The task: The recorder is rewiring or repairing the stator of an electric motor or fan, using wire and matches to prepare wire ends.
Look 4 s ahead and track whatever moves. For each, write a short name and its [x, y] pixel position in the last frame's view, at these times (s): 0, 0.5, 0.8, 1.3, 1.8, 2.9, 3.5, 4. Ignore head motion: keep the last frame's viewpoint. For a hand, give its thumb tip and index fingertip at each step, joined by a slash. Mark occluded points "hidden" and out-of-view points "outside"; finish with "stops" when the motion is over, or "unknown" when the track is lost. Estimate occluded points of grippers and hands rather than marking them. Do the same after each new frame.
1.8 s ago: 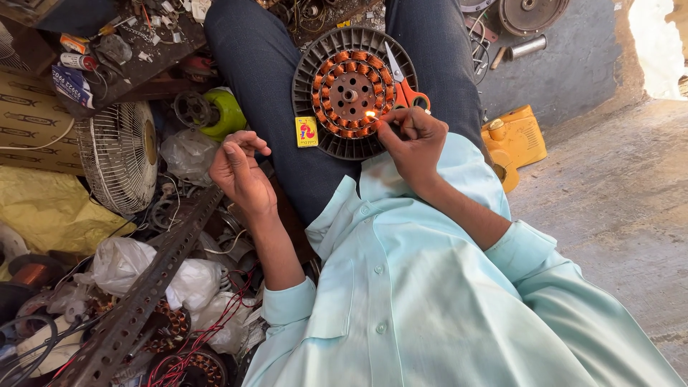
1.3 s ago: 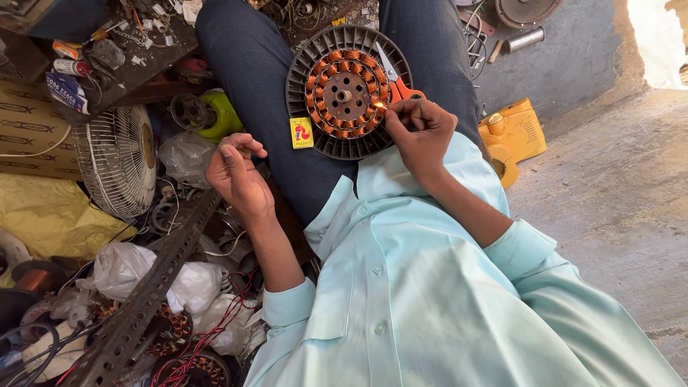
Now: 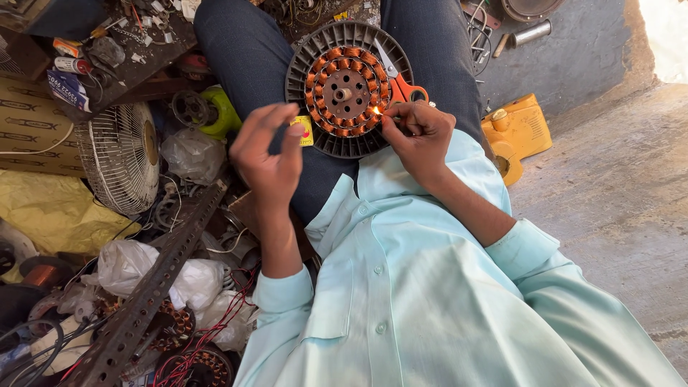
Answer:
matchstick: [381, 113] [386, 105] [385, 92] [471, 79] [383, 103] [378, 84] [377, 97] [373, 93]
copper-wound fan stator with shaft: [346, 92] [348, 92] [348, 92] [340, 105] stops
left hand: [294, 118]/[289, 105] [351, 100]/[339, 82] [345, 101]/[335, 84] [297, 102]/[287, 89] [308, 153]/[296, 143] [262, 133]/[259, 132] [257, 147]/[249, 143] [260, 143]/[250, 139]
right hand: [387, 117]/[413, 135] [393, 106]/[416, 116] [395, 92]/[428, 102] [472, 83]/[523, 86] [394, 101]/[428, 99] [387, 79]/[420, 83] [385, 97]/[420, 92] [382, 95]/[416, 89]

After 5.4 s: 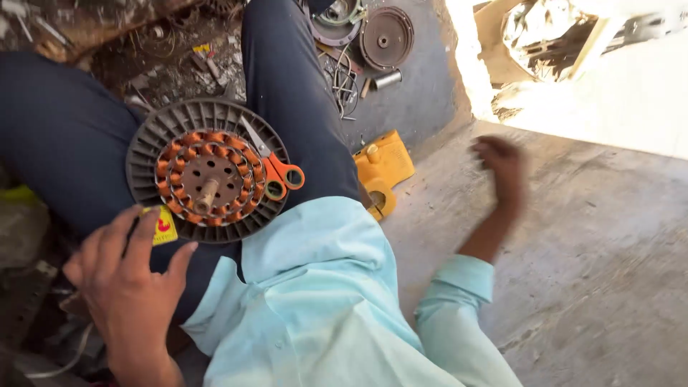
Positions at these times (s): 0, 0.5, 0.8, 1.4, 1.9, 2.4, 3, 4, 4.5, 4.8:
yellow matchbox: [160, 225] [151, 247] [231, 317] [260, 226] outside outside outside outside outside hidden
small blade with yellow-green handle: outside outside outside outside outside outside outside outside [172, 34] [211, 62]
copper-wound fan stator with shaft: [210, 180] [210, 180] [210, 180] [210, 180] [210, 180] [187, 152] [190, 160] [193, 171] [190, 166] [194, 160]
left hand: [189, 241]/[148, 210] [180, 254]/[128, 231] [254, 317]/[224, 293] [258, 236]/[275, 208] outside [215, 156]/[197, 140] [217, 188]/[195, 174] [202, 190]/[168, 165] [214, 168]/[202, 155] [218, 165]/[203, 151]
right hand: [473, 146]/[471, 147] [380, 126]/[493, 86] [324, 178]/[467, 116] [285, 163]/[379, 81] [370, 123]/[361, 117] [240, 148]/[229, 134] [255, 166]/[249, 152] [238, 161]/[227, 154] outside unknown

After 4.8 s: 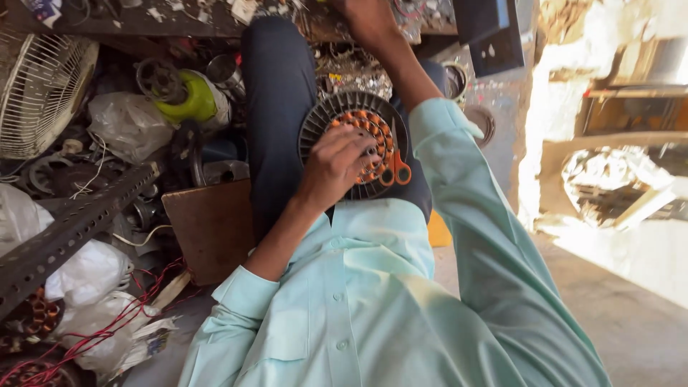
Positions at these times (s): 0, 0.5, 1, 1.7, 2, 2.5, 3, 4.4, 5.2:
small blade with yellow-green handle: [408, 85] [436, 135] [446, 164] [402, 153] [396, 155] [398, 162] hidden hidden hidden
left hand: [377, 157]/[373, 142] [365, 163]/[341, 134] [369, 157]/[346, 130] [372, 155]/[352, 125] [378, 151]/[357, 126] [376, 149]/[360, 125] [376, 152]/[360, 125] [377, 154]/[357, 134] [382, 169]/[373, 166]

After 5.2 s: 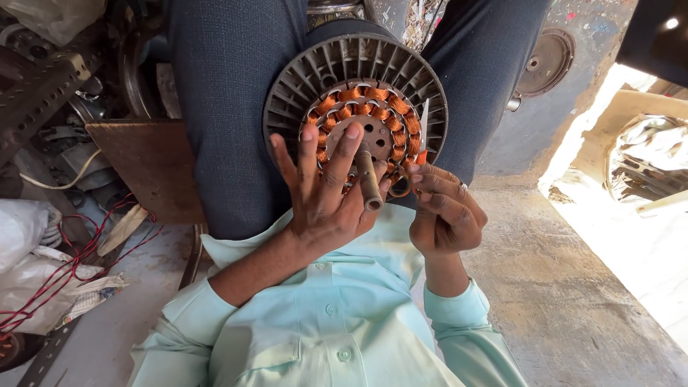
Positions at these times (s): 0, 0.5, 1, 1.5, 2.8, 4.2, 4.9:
small blade with yellow-green handle: hidden hidden hidden [439, 166] hidden [468, 192] [442, 183]
copper-wound fan stator with shaft: [361, 138] [364, 138] [353, 137] [360, 131] [374, 130] [371, 139] [370, 182]
left hand: [380, 180]/[370, 167] [384, 180]/[381, 169] [371, 192]/[365, 191] [382, 166]/[399, 155] [355, 175]/[348, 169] [325, 193]/[342, 181] [341, 201]/[350, 152]
right hand: [421, 183]/[429, 196] [427, 192]/[426, 203] [423, 189]/[418, 200] [445, 169]/[464, 160] [392, 136]/[395, 129] [455, 203]/[470, 205] [433, 177]/[438, 169]

